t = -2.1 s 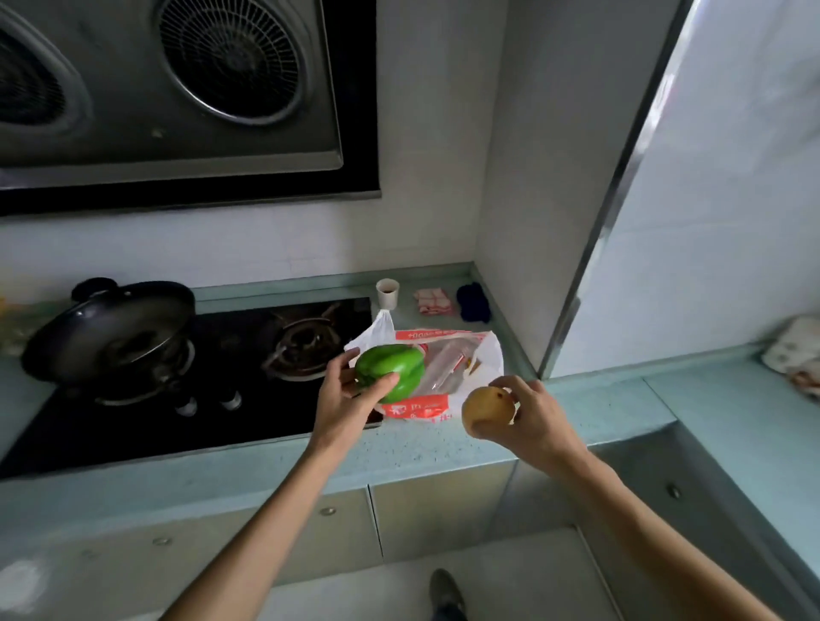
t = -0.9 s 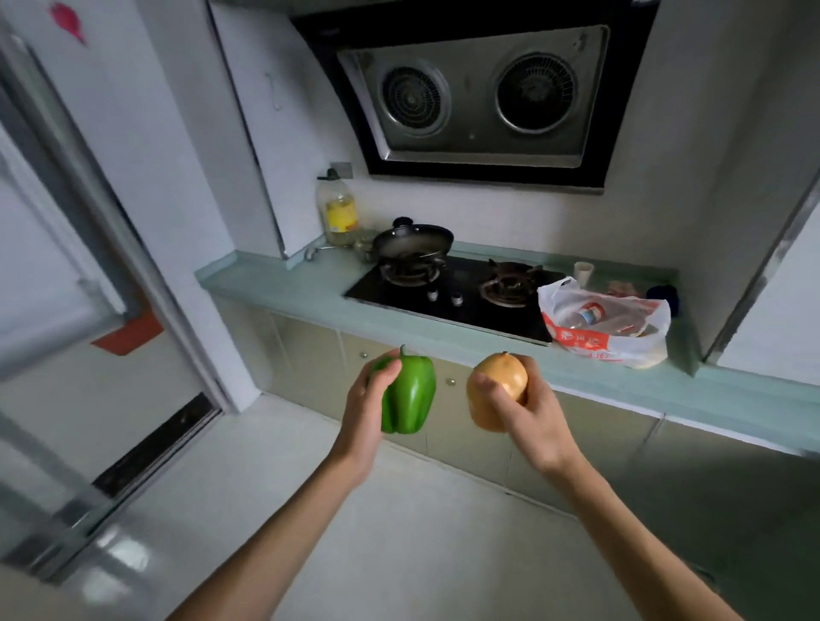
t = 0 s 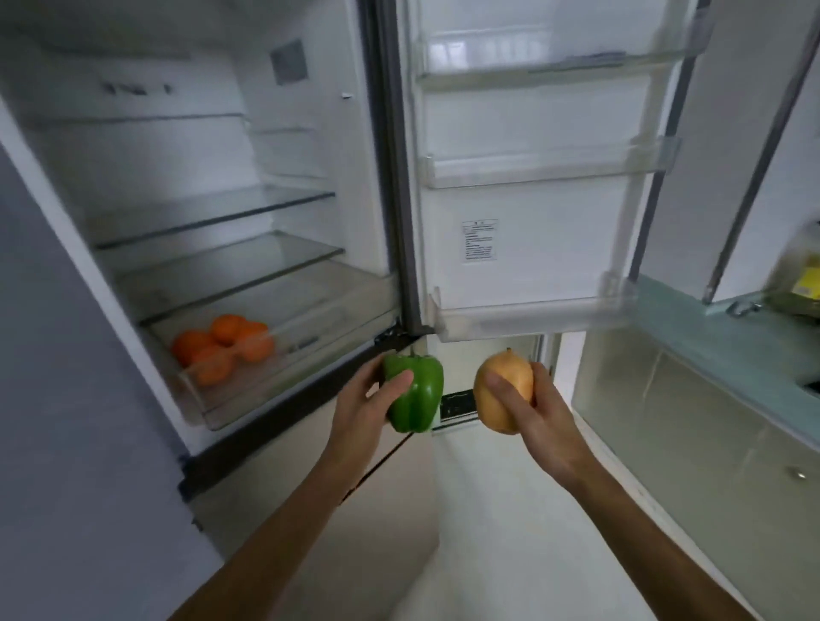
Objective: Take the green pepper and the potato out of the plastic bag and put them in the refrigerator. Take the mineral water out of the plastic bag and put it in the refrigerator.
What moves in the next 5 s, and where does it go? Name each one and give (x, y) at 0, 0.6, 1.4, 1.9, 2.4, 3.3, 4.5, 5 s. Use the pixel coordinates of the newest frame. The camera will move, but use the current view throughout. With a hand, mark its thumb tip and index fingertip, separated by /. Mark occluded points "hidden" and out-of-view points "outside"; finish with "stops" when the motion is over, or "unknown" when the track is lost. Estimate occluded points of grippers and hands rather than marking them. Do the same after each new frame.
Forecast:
green bell pepper: (414, 392) (212, 287) (227, 352) (233, 364) (224, 374) hidden hidden hidden
yellow-brown potato: (504, 392) (295, 270) (269, 343) (272, 343) (266, 342) hidden hidden hidden
left hand: (410, 379)/(405, 361) (241, 303)/(197, 261) (239, 363)/(236, 336) (243, 360)/(241, 346) (257, 314)/(263, 315) (652, 398)/(656, 388) unknown
right hand: (491, 375)/(504, 361) (284, 287)/(283, 253) (266, 343)/(256, 336) (262, 334)/(256, 328) (301, 294)/(298, 296) (742, 423)/(737, 408) unknown

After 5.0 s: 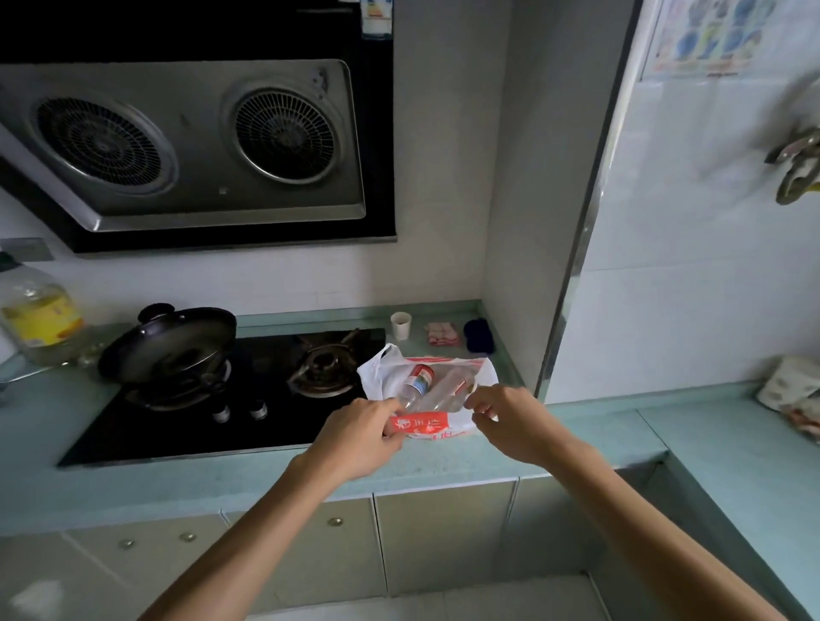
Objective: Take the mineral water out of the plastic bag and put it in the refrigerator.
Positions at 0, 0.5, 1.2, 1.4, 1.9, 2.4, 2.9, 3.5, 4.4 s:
red-capped water bottle with picture label: (415, 384) (415, 384) (400, 396) (400, 395) (420, 354) (419, 326) (398, 343) (405, 402) hidden
red-capped clear ribbed water bottle: (447, 391) (447, 391) (426, 401) (427, 398) (438, 395) (458, 351) (464, 328) (525, 377) hidden
left hand: (402, 432)/(407, 417) (421, 387)/(422, 386) (407, 406)/(394, 397) (403, 404)/(393, 394) (423, 350)/(410, 331) (413, 304)/(398, 290) (378, 275)/(386, 274) (427, 362)/(391, 307) unknown
right hand: (479, 411)/(466, 405) (471, 393)/(452, 391) (431, 402)/(420, 387) (433, 385)/(426, 372) (452, 400)/(440, 381) (453, 366)/(458, 330) (455, 328)/(465, 296) (526, 344)/(507, 329) unknown

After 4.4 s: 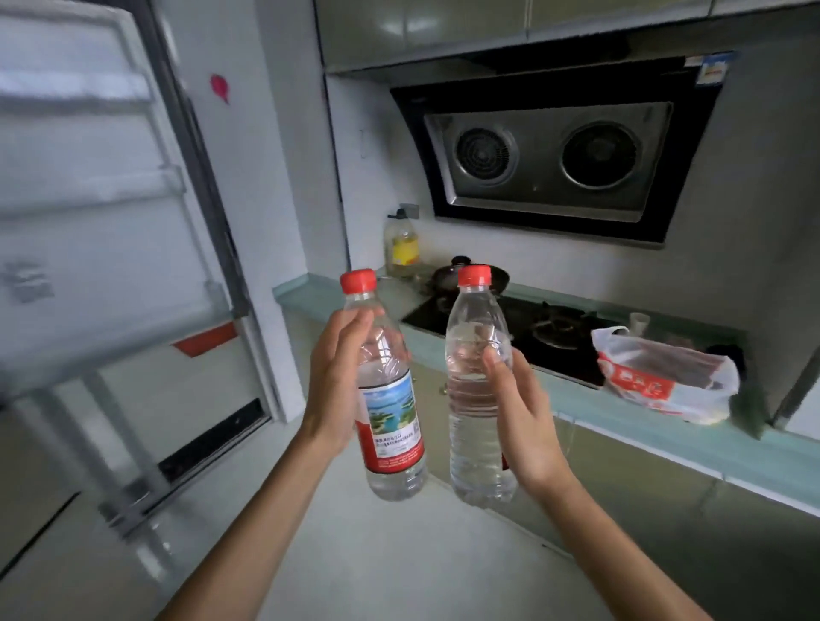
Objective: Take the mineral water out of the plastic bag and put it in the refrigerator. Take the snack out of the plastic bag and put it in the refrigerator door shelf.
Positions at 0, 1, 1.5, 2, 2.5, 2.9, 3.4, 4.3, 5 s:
red-capped water bottle with picture label: (384, 394) outside outside outside outside outside outside outside hidden
red-capped clear ribbed water bottle: (479, 391) outside outside outside outside outside outside outside hidden
left hand: (371, 313)/(382, 314) outside outside outside outside outside outside outside (221, 316)/(224, 317)
right hand: (488, 353)/(468, 342) outside outside outside outside outside outside outside (289, 320)/(303, 308)

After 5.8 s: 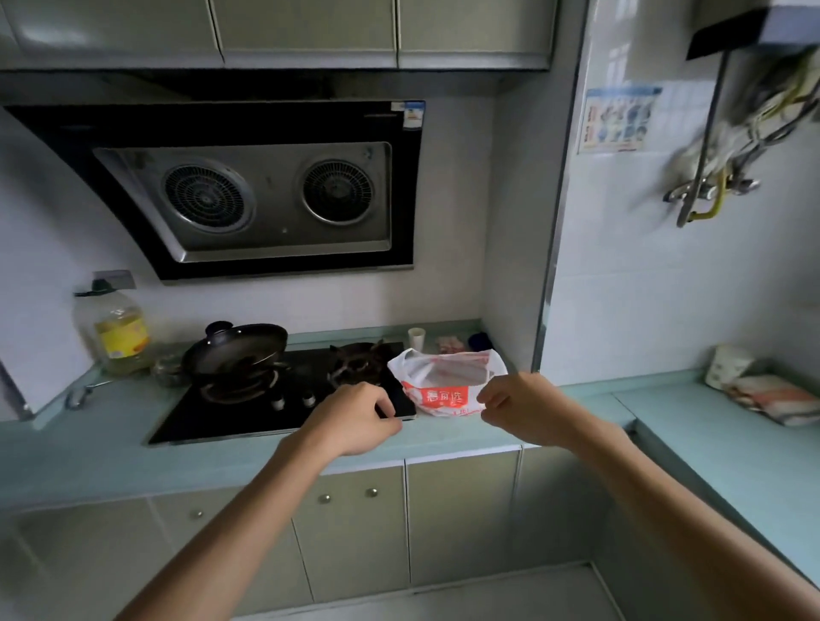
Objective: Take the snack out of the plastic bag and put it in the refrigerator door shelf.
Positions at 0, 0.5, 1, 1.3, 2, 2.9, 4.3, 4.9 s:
bunch of orange and blue wrapped snacks: hidden hidden hidden hidden hidden (465, 402) (449, 364) (425, 515)
bunch of yellow and orange wrapped snacks: hidden hidden hidden hidden (486, 392) (476, 396) (498, 368) (476, 490)
white plastic bag with red print: (447, 382) (447, 382) (447, 382) (450, 376) (459, 394) (456, 404) (448, 385) (448, 385)
left hand: (401, 422)/(394, 421) (419, 382)/(418, 381) (440, 375)/(442, 370) (455, 383)/(459, 381) (477, 397)/(480, 393) (469, 407)/(464, 397) (457, 349)/(459, 364) (405, 489)/(438, 497)
right hand: (491, 412)/(478, 401) (477, 374)/(472, 371) (481, 374)/(467, 370) (473, 388)/(468, 386) (489, 395)/(494, 392) (475, 386)/(474, 388) (496, 337)/(479, 358) (463, 456)/(441, 475)

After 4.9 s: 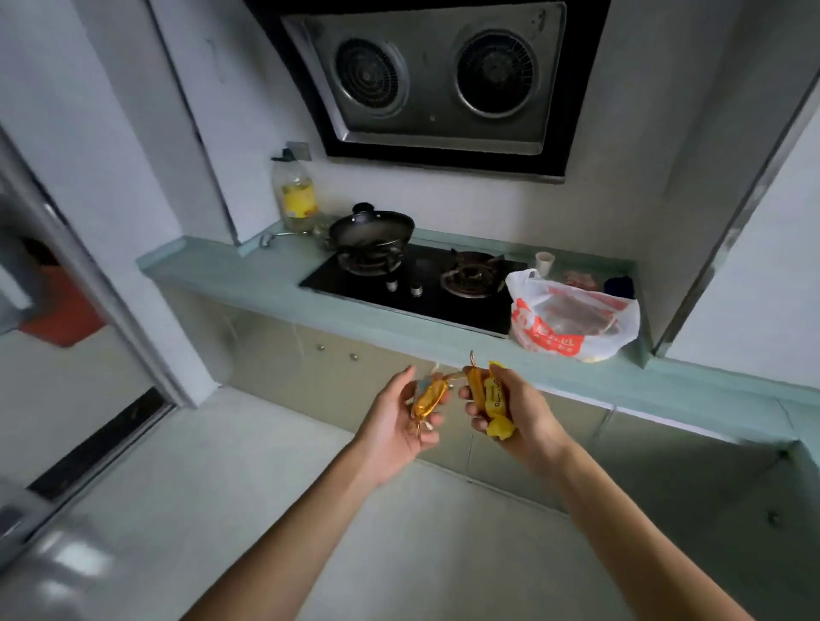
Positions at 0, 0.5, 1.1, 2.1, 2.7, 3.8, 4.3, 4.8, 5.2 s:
bunch of orange and blue wrapped snacks: (429, 397) (94, 494) outside outside hidden hidden outside stops
bunch of yellow and orange wrapped snacks: (491, 401) (184, 463) outside outside outside stops
left hand: (420, 370)/(447, 388) (54, 503)/(71, 481) outside outside outside unknown
right hand: (491, 368)/(463, 375) (165, 440)/(117, 454) outside outside outside outside outside outside outside

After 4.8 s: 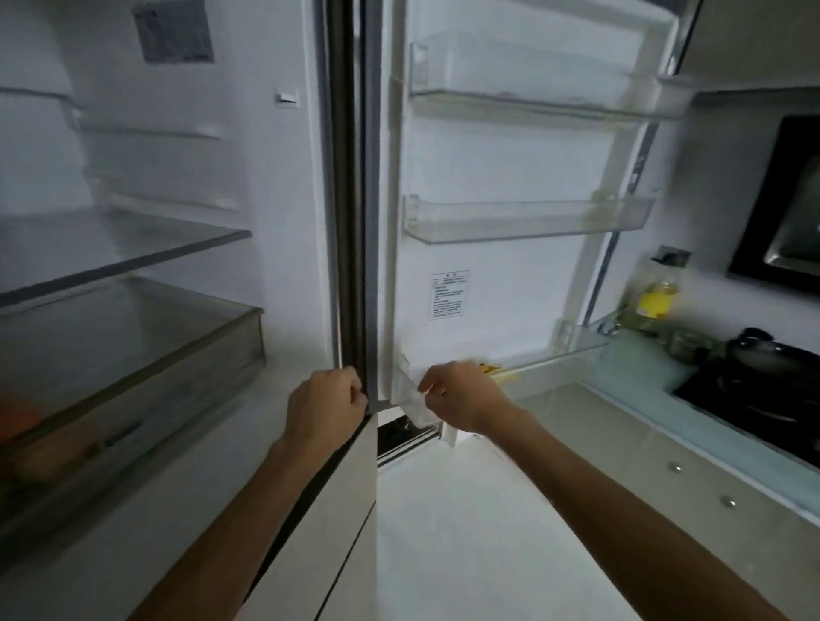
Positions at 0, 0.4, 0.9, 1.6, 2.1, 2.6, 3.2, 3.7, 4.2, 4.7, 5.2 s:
left hand: (361, 387)/(359, 390) (545, 411)/(542, 410) outside outside outside outside outside outside outside outside outside
right hand: (434, 395)/(418, 392) (650, 448)/(628, 437) outside outside outside outside outside outside outside outside outside

